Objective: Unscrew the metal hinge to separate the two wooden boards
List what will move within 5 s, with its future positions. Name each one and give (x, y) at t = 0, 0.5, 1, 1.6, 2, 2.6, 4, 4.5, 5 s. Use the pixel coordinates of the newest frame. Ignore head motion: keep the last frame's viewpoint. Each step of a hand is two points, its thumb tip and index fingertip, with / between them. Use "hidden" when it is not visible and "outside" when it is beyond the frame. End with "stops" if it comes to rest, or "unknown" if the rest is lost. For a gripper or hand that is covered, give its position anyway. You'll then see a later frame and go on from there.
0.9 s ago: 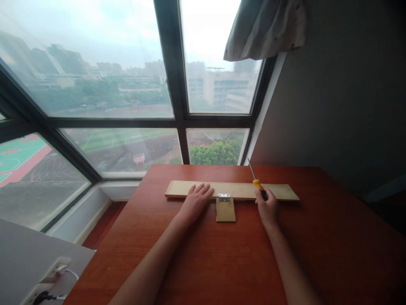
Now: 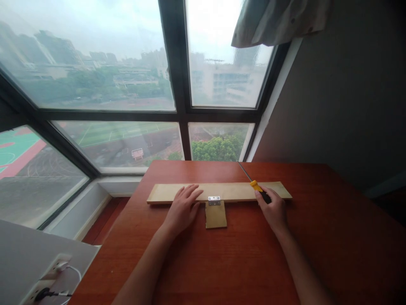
yellow and black screwdriver: (256, 186) (240, 184) (229, 181) (233, 189) (231, 184) (225, 183) (218, 186) (222, 189) (223, 189)
left hand: (197, 202)/(203, 193) (206, 211)/(207, 210) (214, 214)/(210, 205) (216, 215)/(215, 203) (218, 216)/(214, 203) stops
right hand: (257, 191)/(257, 188) (247, 191)/(243, 182) (233, 185)/(229, 179) (234, 191)/(238, 186) (229, 179)/(233, 172) (223, 178)/(228, 172) (220, 185)/(215, 178) (224, 185)/(218, 173) (225, 190)/(218, 176)

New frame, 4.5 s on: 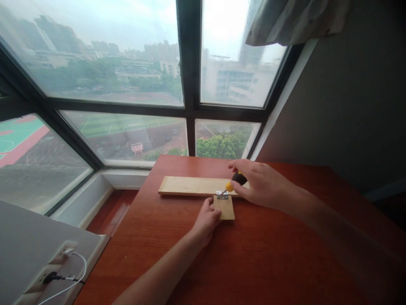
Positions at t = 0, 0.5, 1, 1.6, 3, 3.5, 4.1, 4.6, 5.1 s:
right hand: (235, 181)/(228, 169) (236, 185)/(228, 171) (239, 189)/(226, 175) (239, 186)/(230, 175) (239, 182)/(236, 175) (238, 182)/(234, 178) (240, 182)/(233, 172) (233, 184)/(223, 173) (226, 173)/(221, 163)

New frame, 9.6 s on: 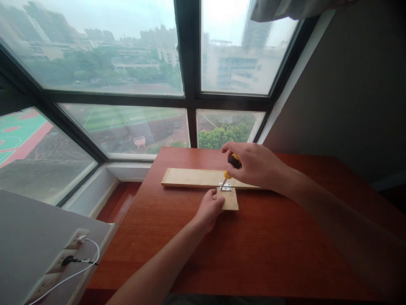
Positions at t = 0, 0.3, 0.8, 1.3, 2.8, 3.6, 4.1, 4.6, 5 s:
right hand: (230, 164)/(223, 154) (225, 161)/(226, 152) (230, 161)/(228, 151) (234, 164)/(230, 156) (225, 158)/(227, 151) (227, 156)/(229, 151) (229, 155)/(230, 151) (232, 157)/(229, 149) (231, 157)/(228, 149)

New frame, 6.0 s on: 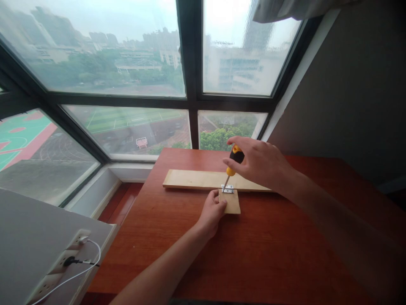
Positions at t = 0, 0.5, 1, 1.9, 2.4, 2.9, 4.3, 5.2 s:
right hand: (229, 159)/(228, 145) (232, 158)/(232, 152) (235, 162)/(229, 151) (233, 163)/(228, 151) (231, 160)/(233, 153) (233, 159)/(234, 149) (238, 160)/(236, 151) (232, 162)/(233, 151)

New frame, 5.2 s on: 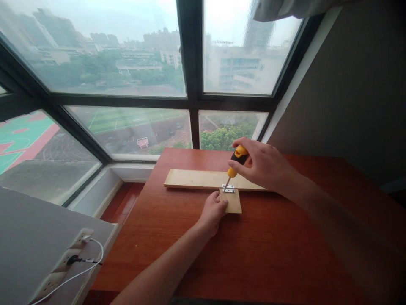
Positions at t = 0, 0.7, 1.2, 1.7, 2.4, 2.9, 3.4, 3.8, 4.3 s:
right hand: (232, 162)/(233, 151) (237, 160)/(236, 154) (232, 159)/(231, 149) (231, 158)/(234, 151) (235, 158)/(232, 150) (233, 157)/(233, 153) (239, 165)/(236, 161) (235, 160)/(236, 159) (233, 159)/(234, 150)

